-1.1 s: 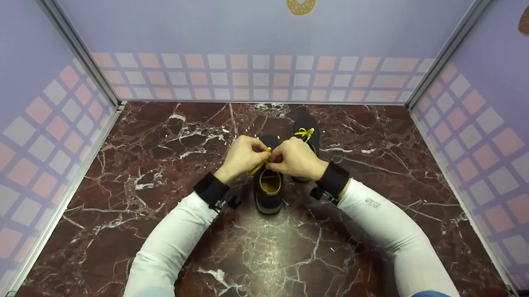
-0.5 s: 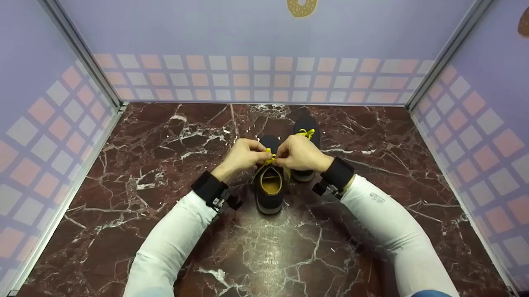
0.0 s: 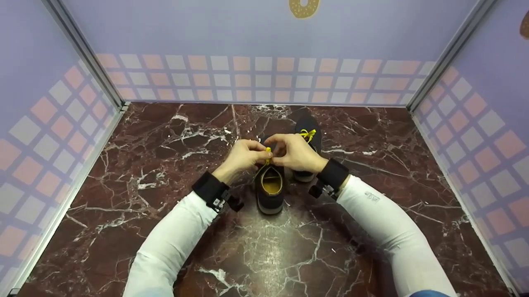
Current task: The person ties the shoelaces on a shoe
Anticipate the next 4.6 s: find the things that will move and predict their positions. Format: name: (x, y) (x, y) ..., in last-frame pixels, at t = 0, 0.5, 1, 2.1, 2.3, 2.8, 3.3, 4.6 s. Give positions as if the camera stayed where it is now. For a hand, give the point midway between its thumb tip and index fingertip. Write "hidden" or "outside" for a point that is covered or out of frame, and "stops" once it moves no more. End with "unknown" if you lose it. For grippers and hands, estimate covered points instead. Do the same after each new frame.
left hand: (268, 152) (265, 151) (265, 151) (265, 156) (265, 157) (258, 165) (259, 165) (269, 160)
right hand: (266, 150) (267, 155) (267, 158) (270, 155) (272, 156) (284, 159) (285, 160) (275, 172)

